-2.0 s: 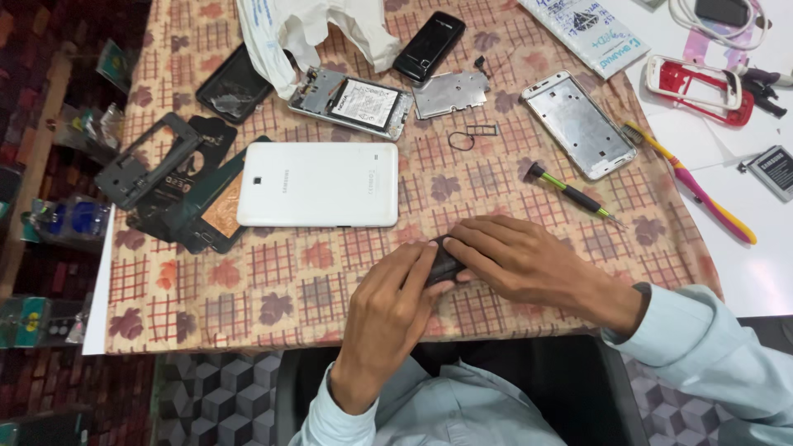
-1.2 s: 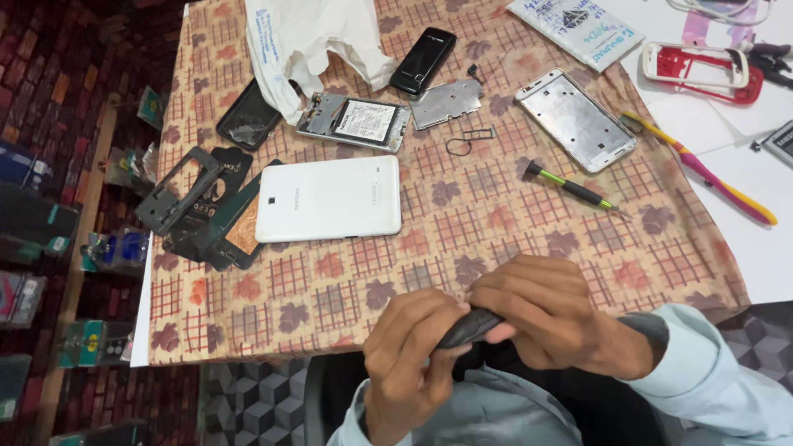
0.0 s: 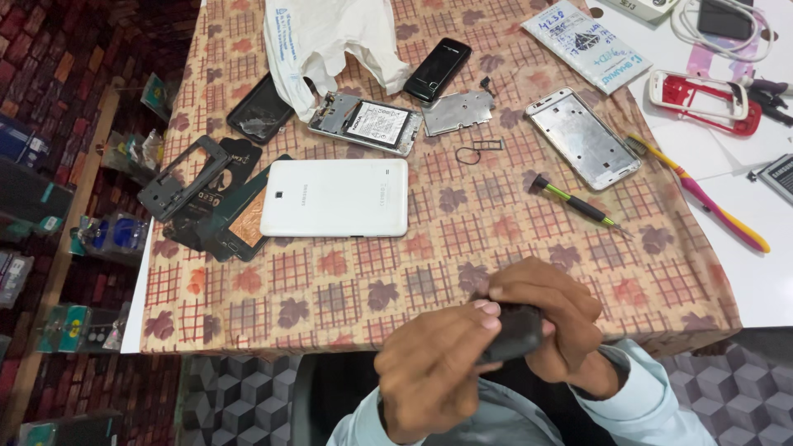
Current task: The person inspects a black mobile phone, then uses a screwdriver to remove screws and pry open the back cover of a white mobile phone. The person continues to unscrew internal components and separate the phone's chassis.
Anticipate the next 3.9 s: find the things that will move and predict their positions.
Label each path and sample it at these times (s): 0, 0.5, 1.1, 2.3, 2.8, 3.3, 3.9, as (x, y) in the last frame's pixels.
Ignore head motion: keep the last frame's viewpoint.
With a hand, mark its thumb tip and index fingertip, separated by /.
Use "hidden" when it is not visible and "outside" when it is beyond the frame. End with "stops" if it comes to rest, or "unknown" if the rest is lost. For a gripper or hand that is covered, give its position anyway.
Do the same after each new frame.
black touchscreen phone with rounded matte back: (507, 333) (507, 343) (525, 307) (457, 287) (462, 279) (448, 279) (467, 274)
left hand: (479, 338)/(490, 315) (519, 378)/(488, 319) (472, 315)/(477, 289) (416, 283)/(406, 249) (426, 287)/(434, 294) (406, 276)/(423, 287) (448, 325)/(436, 262)
right hand: (537, 310)/(502, 281) (543, 348)/(535, 318) (579, 298)/(555, 286) (494, 272)/(485, 275) (505, 265)/(491, 269) (492, 288)/(487, 308) (519, 269)/(518, 305)

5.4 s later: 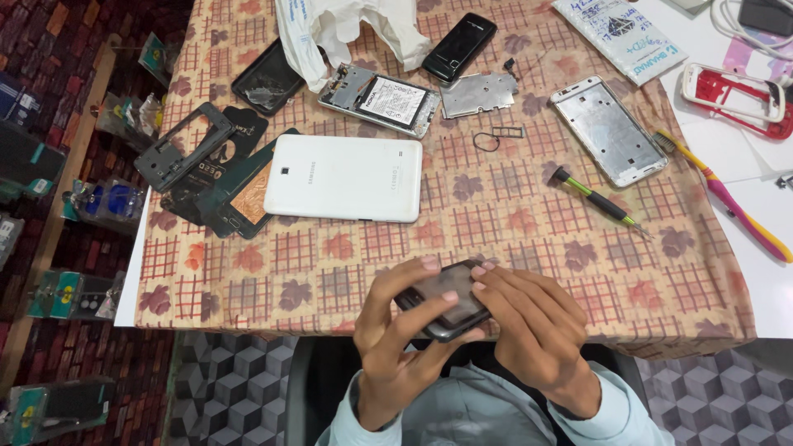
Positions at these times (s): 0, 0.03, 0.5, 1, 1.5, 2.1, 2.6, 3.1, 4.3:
black touchscreen phone with rounded matte back: (449, 301) (448, 301) (447, 326) (457, 339) (474, 338) (484, 331) (482, 304) (485, 292) (491, 257)
left hand: (484, 336)/(449, 295) (482, 338)/(449, 299) (432, 367)/(405, 337) (433, 372)/(407, 334) (479, 358)/(468, 331) (478, 338)/(473, 312) (459, 318)/(462, 282) (457, 299)/(461, 284) (454, 296)/(460, 243)
right hand: (497, 291)/(482, 279) (497, 291)/(482, 279) (491, 343)/(503, 305) (507, 367)/(509, 326) (506, 360)/(509, 322) (477, 347)/(487, 308) (495, 311)/(508, 287) (504, 295)/(510, 273) (523, 271)/(527, 222)

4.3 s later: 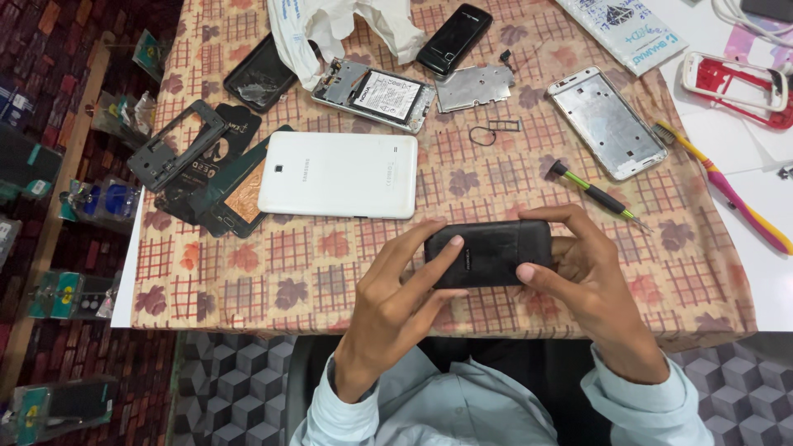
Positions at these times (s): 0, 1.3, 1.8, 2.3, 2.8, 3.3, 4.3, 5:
black touchscreen phone with rounded matte back: (488, 254) (479, 245) (473, 244) (469, 249) (466, 243) (458, 241) (462, 248) (459, 252)
left hand: (451, 293)/(457, 240) (433, 260)/(435, 230) (432, 265)/(433, 222) (429, 254)/(425, 207) (457, 288)/(437, 209) (454, 270)/(432, 223) (436, 261)/(430, 234) (435, 261)/(431, 249)
right hand: (521, 268)/(525, 218) (520, 257)/(508, 229) (525, 258)/(520, 240) (524, 254)/(506, 219) (511, 268)/(497, 214) (509, 271)/(491, 225) (504, 245)/(495, 234) (497, 254)/(490, 236)

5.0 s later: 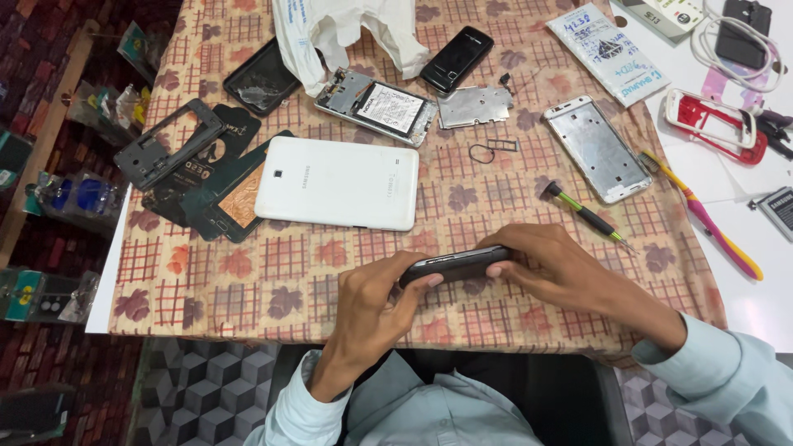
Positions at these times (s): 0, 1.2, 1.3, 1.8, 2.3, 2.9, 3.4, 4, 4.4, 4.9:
black touchscreen phone with rounded matte back: (456, 266) (466, 285) (468, 285) (464, 278) (456, 277) (467, 275) (469, 275) (465, 261) (468, 250) (470, 250)
green and black screwdriver: (587, 214) (587, 214) (587, 214) (587, 214) (587, 214) (587, 214) (552, 190) (571, 233) (510, 244) (564, 185)
left hand: (434, 276)/(429, 263) (426, 299)/(429, 273) (426, 301)/(429, 270) (426, 291)/(428, 272) (400, 262)/(413, 254) (448, 310)/(436, 246) (457, 314)/(433, 248) (455, 311)/(435, 242) (452, 305)/(440, 234) (456, 305)/(441, 242)
right hand: (491, 270)/(484, 251) (508, 293)/(512, 267) (505, 294)/(511, 269) (504, 287)/(508, 267) (502, 273)/(512, 272) (505, 257)/(510, 275) (513, 245)/(522, 214) (569, 238)/(565, 169) (525, 227)/(539, 171) (574, 165)/(580, 126)

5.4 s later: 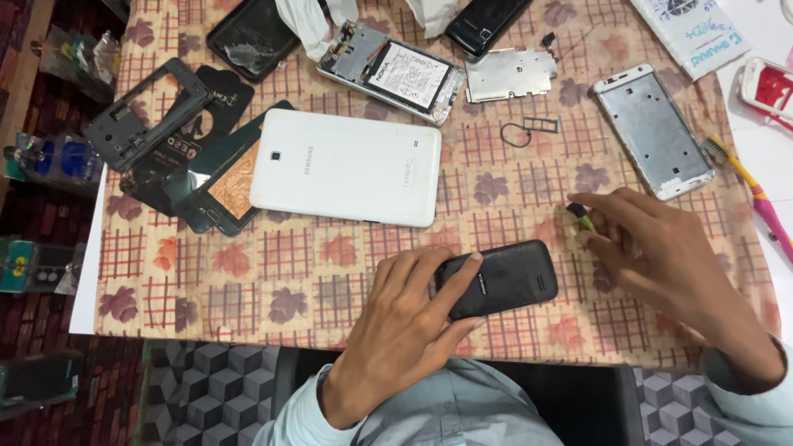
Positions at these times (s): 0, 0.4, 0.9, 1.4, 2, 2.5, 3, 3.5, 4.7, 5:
black touchscreen phone with rounded matte back: (498, 280) (490, 284) (477, 277) (485, 264) (571, 75) (527, 71) (545, 76) stops
green and black screwdriver: (587, 224) (551, 319) stops
white-silver phone chassis: (392, 73) (392, 73) (392, 73) (392, 73) (392, 73) (392, 73) (392, 73) (392, 73) (389, 77) (418, 159)
Nokia battery with attached metal plate: (398, 71) (398, 71) (398, 71) (398, 71) (398, 71) (398, 71) (398, 71) (398, 71) (395, 75) (427, 158)
left hand: (474, 328)/(473, 260) (473, 328)/(479, 260) (472, 317)/(473, 255) (467, 312)/(460, 251) (456, 313)/(456, 263) (453, 314)/(453, 248) (450, 311)/(442, 284) (452, 319)/(445, 294) (455, 316)/(447, 293) (424, 290)/(408, 292)
right hand: (581, 248)/(574, 200) (523, 334)/(487, 273) (504, 312)/(478, 266) (502, 282)/(502, 247) (586, 94)/(588, 72) (529, 98)/(534, 59) (451, 190)/(432, 119) (393, 193)/(368, 122) (399, 132)/(404, 63) (444, 230)/(442, 159)

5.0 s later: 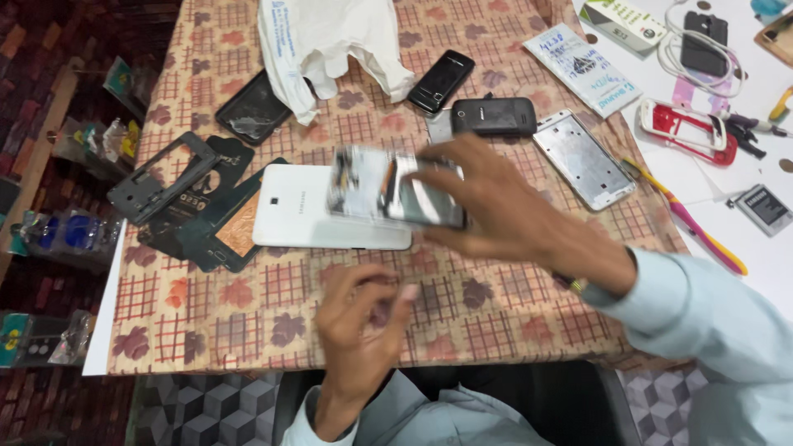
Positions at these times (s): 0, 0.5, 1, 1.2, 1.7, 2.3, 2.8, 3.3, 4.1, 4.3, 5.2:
white-silver phone chassis: (396, 188) (466, 286) (463, 287) (463, 288) (461, 295) (458, 293) (458, 295) (455, 292) (464, 293) (465, 292) (475, 294)
Nokia battery with attached metal plate: (404, 187) (471, 285) (469, 286) (468, 288) (466, 293) (464, 292) (465, 293) (462, 292) (539, 206) (531, 205) (531, 200)
left hand: (410, 292)/(396, 297) (456, 324)/(440, 264) (448, 327)/(438, 267) (448, 326)/(437, 259) (450, 332)/(433, 260) (450, 334)/(434, 255) (451, 336)/(433, 256) (450, 337)/(439, 263) (441, 336)/(437, 266) (439, 334)/(435, 267) (448, 342)/(457, 277)
right hand: (423, 240)/(416, 182) (492, 329)/(469, 271) (489, 324)/(479, 269) (489, 321)/(472, 261) (485, 325)/(456, 249) (483, 325)/(476, 260) (485, 324)/(480, 262) (481, 325)/(484, 282) (557, 212)/(557, 182) (547, 213)/(545, 181) (552, 202)/(550, 178)

